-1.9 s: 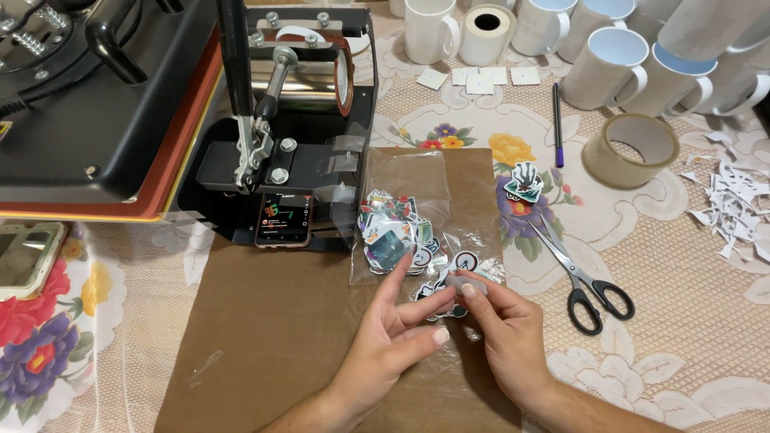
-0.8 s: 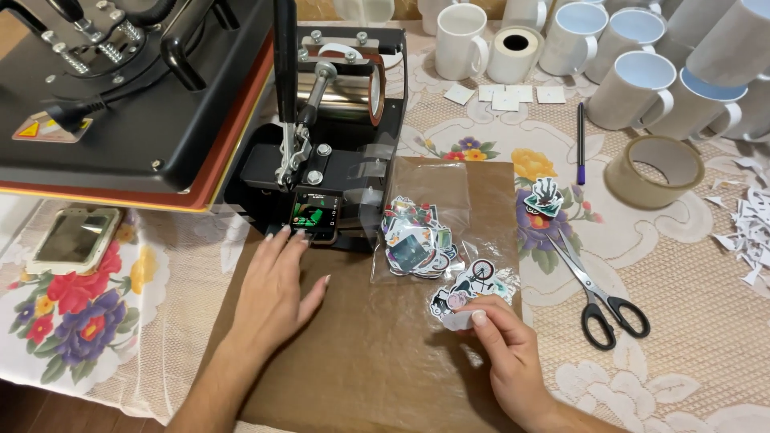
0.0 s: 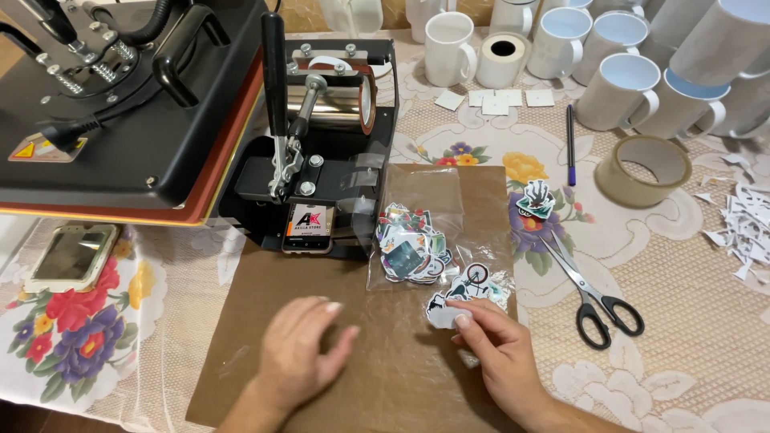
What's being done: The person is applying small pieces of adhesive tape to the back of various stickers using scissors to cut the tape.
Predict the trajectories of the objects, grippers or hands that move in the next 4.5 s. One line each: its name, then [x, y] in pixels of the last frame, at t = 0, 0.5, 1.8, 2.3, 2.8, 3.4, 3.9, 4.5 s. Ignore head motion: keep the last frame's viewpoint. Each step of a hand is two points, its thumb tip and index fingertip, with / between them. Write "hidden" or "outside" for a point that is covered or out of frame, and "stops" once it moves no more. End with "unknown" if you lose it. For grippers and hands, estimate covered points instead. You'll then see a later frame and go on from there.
green and black sticker with white back: [446, 316] [454, 316] [541, 200] stops
small piece of clear tape: hidden hidden [473, 290] [472, 302] [446, 309] [453, 319] [468, 310] [465, 307]
left hand: [355, 331]/[334, 309] [449, 323]/[415, 259] [461, 331]/[457, 293] [467, 341]/[465, 304] [422, 355]/[432, 316] [416, 330]/[385, 278] [314, 228]/[299, 250] [311, 230]/[305, 227]
right hand: [461, 321]/[445, 304] [470, 318]/[461, 308] [490, 297]/[485, 279] [480, 302]/[479, 302] [455, 317]/[444, 300] [464, 321]/[463, 325] [474, 310]/[473, 309] [471, 309]/[470, 310]

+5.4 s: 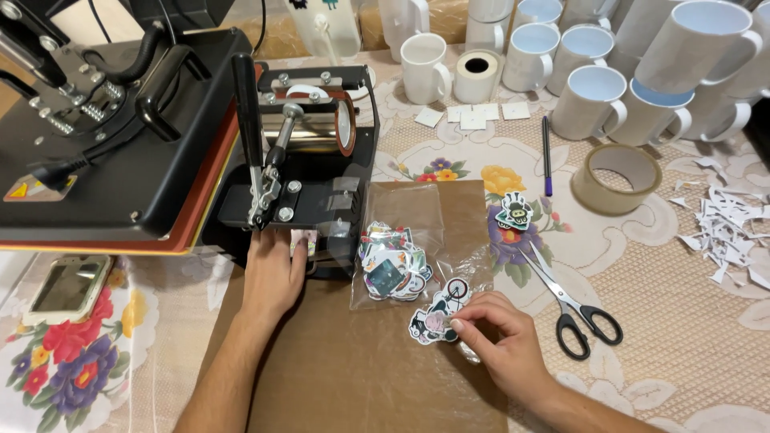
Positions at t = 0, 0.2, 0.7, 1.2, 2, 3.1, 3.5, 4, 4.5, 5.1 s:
left hand: [301, 240]/[290, 244] [307, 257]/[287, 246] [302, 232]/[286, 265] [287, 267]/[280, 242] [274, 246]/[281, 237] [309, 271]/[286, 240] [324, 258]/[280, 237] [316, 267]/[294, 235] [320, 268]/[282, 231] [319, 266]/[281, 228]

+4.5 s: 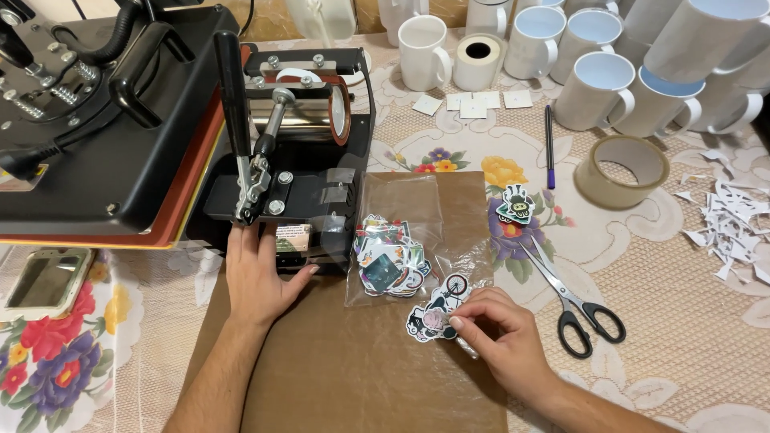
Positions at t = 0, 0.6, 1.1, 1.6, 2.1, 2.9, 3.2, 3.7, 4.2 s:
left hand: [314, 263]/[273, 225] [312, 262]/[272, 221] [309, 270]/[276, 240] [306, 292]/[283, 258] [315, 296]/[294, 259] [304, 275]/[275, 244] [304, 277]/[280, 247] [305, 277]/[282, 253] [339, 326]/[326, 305]

